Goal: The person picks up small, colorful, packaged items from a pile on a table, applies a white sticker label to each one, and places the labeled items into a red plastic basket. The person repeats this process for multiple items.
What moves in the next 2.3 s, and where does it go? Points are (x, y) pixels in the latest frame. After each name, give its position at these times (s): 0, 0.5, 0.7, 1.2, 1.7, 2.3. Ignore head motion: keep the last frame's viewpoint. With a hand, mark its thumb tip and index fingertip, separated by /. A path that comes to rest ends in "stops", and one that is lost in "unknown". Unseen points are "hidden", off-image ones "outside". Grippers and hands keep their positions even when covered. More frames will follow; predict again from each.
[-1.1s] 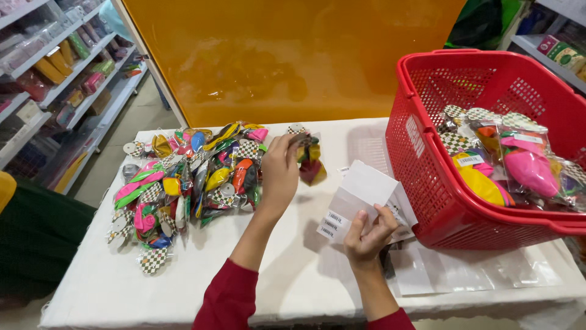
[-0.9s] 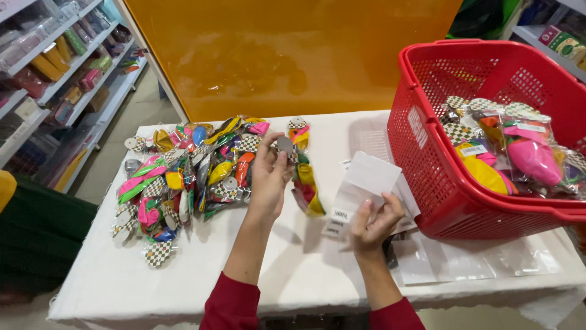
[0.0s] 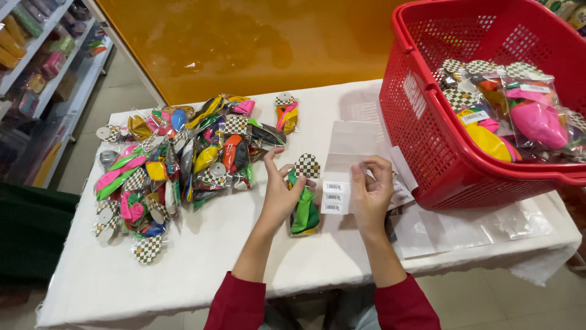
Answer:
packet of green and yellow balloons with checkered tag: (305, 204) (317, 219) (317, 219) (317, 219) (317, 219) (322, 168)
white barcode sticker backing sheet: (347, 165) (326, 165) (312, 157) (311, 161) (305, 158) (269, 151)
left hand: (303, 179)/(289, 153) (322, 180)/(324, 181) (309, 176)/(312, 187) (313, 175)/(305, 203) (310, 175)/(299, 199) (261, 153)/(277, 163)
right hand: (358, 165)/(369, 163) (336, 174)/(337, 173) (323, 181)/(326, 173) (323, 180)/(324, 176) (321, 184)/(324, 184) (333, 184)/(366, 165)

